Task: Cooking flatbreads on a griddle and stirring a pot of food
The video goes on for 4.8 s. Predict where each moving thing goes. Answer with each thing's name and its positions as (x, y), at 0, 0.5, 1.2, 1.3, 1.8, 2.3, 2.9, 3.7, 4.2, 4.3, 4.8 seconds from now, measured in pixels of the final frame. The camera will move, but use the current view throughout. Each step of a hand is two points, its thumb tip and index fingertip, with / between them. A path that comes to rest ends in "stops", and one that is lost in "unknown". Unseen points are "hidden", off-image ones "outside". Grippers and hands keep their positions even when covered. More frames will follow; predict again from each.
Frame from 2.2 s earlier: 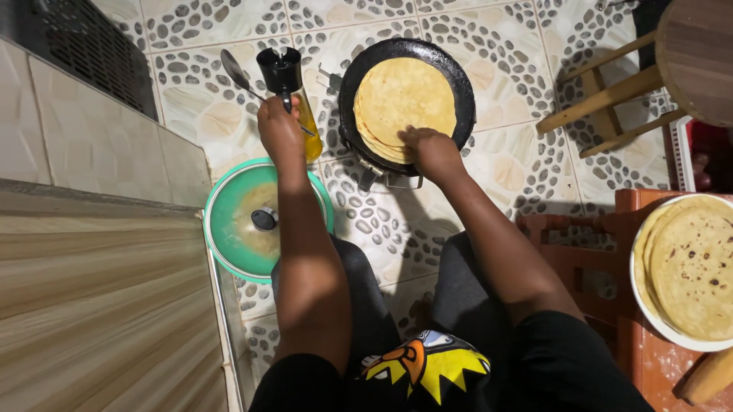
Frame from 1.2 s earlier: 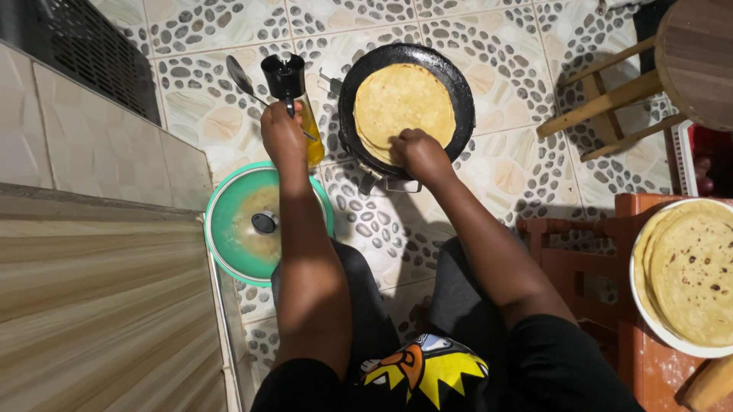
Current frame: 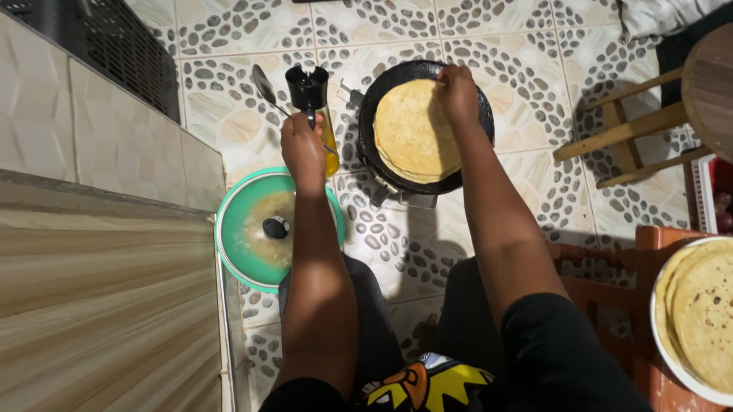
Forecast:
oil bottle with black top: (316, 120) (317, 121) (317, 120) (316, 122) (313, 122) (315, 116) (309, 116) (341, 100) (367, 104) (370, 113) (378, 115)
metal spoon: (279, 109) (280, 108) (280, 109) (279, 111) (276, 111) (279, 107) (271, 108) (304, 92) (426, 76) (469, 81) (549, 86)
small stack of flatbreads: (417, 130) (429, 127) (429, 136) (428, 137) (432, 130) (426, 127) stops
left hand: (300, 119)/(320, 122) (305, 119)/(323, 119) (305, 117)/(324, 119) (304, 119)/(322, 120) (298, 119)/(317, 121) (301, 113)/(321, 117) (296, 115)/(315, 116) (327, 100)/(350, 101) (357, 90)/(373, 106) (365, 91)/(375, 113) (418, 87)/(394, 95)
right hand: (443, 79)/(439, 78) (409, 113)/(431, 97) (398, 115)/(413, 98) (400, 148)/(399, 116) (399, 128)/(406, 95) (394, 114)/(420, 89) (397, 124)/(411, 92) (395, 105)/(384, 123) (445, 125)/(429, 104) (481, 132)/(469, 110) (552, 140)/(541, 121)

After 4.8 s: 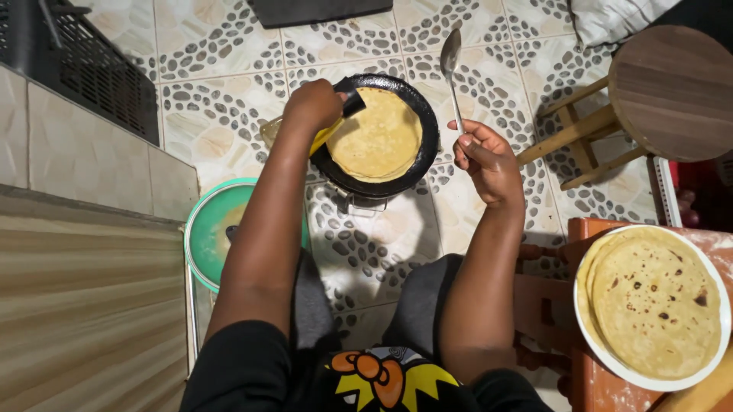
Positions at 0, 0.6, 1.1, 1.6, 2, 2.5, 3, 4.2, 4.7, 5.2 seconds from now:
oil bottle with black top: (315, 124) (344, 156) (322, 132) (278, 124) (275, 124) (279, 123) (290, 126) (286, 126) (284, 125) (292, 123)
metal spoon: (454, 89) (456, 101) (402, 139) (377, 145) (386, 131) (352, 155) (391, 170) (344, 116) (326, 139) (396, 171)
left hand: (347, 96)/(330, 105) (366, 131)/(351, 142) (303, 112)/(320, 138) (256, 112)/(275, 136) (256, 113)/(273, 135) (261, 112)/(278, 133) (272, 112)/(287, 135) (271, 110)/(284, 135) (271, 112)/(284, 135) (303, 104)/(300, 124)
right hand: (461, 138)/(454, 122) (460, 139)/(452, 131) (413, 150)/(407, 149) (386, 154)/(382, 152) (398, 145)/(394, 143) (372, 161)/(368, 158) (409, 172)/(407, 171) (360, 125)/(351, 122) (349, 140)/(340, 147) (416, 176)/(412, 170)

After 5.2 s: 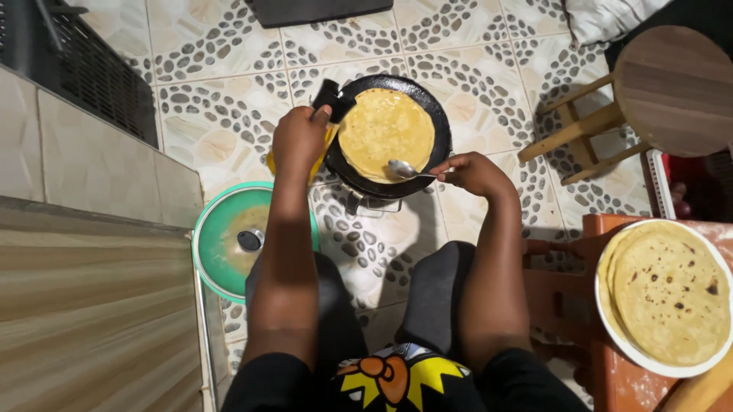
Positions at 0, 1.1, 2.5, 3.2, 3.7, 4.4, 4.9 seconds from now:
oil bottle with black top: (315, 128) (336, 128) (290, 131) (290, 130) (283, 130) (284, 131) (289, 131)
metal spoon: (417, 174) (371, 110) (428, 135) (428, 124) (438, 153) (428, 120) (398, 152)
left hand: (327, 109)/(321, 128) (323, 113)/(334, 131) (278, 120)/(289, 135) (277, 120)/(288, 134) (270, 122)/(280, 136) (273, 120)/(284, 136) (278, 119)/(289, 134)
right hand: (437, 178)/(433, 172) (384, 124)/(377, 117) (431, 160)/(435, 140) (444, 135)/(441, 137) (455, 165)/(443, 160) (444, 137)/(435, 121) (421, 160)/(407, 154)

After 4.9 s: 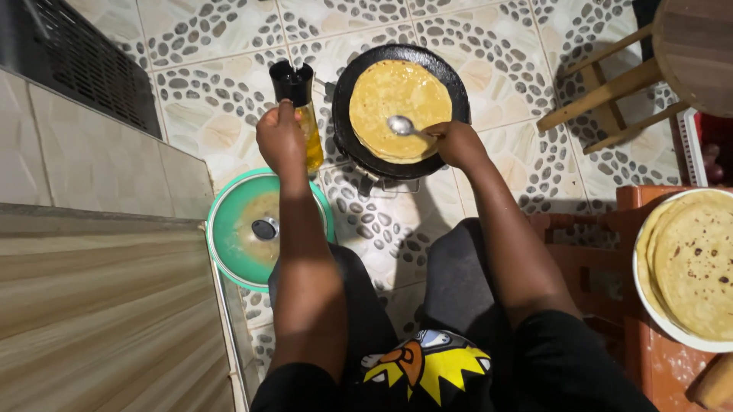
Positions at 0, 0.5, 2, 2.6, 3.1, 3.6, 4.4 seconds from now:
metal spoon: (416, 132) (455, 115) (416, 155) (421, 104) (429, 148) (457, 103) hidden
small stack of flatbreads: (400, 111) (400, 111) (401, 109) (394, 81) (399, 101) (401, 104) (423, 29)
right hand: (441, 139)/(426, 133) (475, 128)/(464, 117) (423, 166)/(422, 145) (444, 100)/(420, 94) (437, 154)/(438, 148) (463, 96)/(465, 101) (441, 21)/(486, 18)

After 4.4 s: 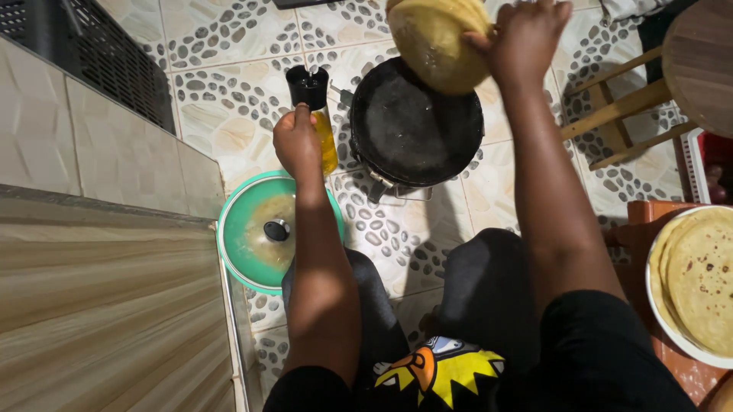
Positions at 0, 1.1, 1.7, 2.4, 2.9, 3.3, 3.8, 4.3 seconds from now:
oil bottle with black top: (316, 118) (325, 114) (495, 160) (466, 216) (463, 222) (460, 221) (449, 224) (449, 224)
metal spoon: hidden (491, 142) outside outside outside (630, 157) (427, 92) (392, 127)
small stack of flatbreads: (441, 40) (417, 120) (417, 120) (417, 120) (417, 120) (417, 120) (417, 120) hidden
single flatbread with brown spots: (703, 280) (703, 280) (703, 280) (716, 277) (719, 261) outside (426, 92) (413, 112)
left hand: (301, 105)/(314, 128) (305, 102)/(316, 126) (486, 146)/(481, 165) (456, 222)/(462, 211) (452, 216)/(448, 227) (454, 221)/(449, 220) (453, 253)/(443, 244) (442, 253)/(424, 250)
right hand: (459, 33)/(503, 32) (507, 149)/(501, 150) (656, 188)/(647, 172) (684, 273)/(693, 272) outside outside (426, 119)/(420, 107) (396, 141)/(394, 133)

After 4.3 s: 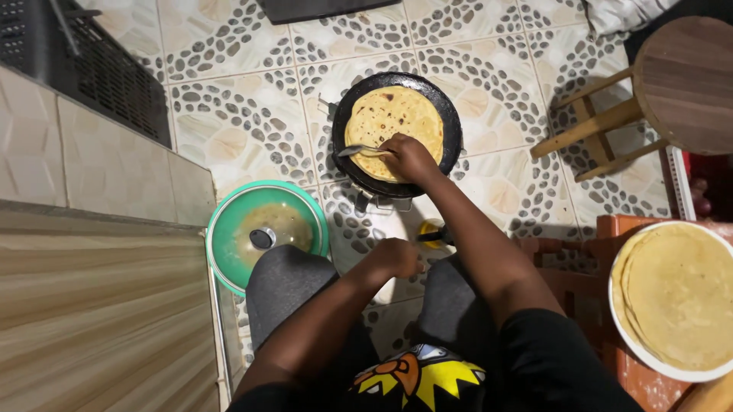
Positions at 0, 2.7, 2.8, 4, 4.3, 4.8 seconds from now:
metal spoon: (366, 150) outside stops
right hand: (382, 158)/(380, 150) outside outside unknown

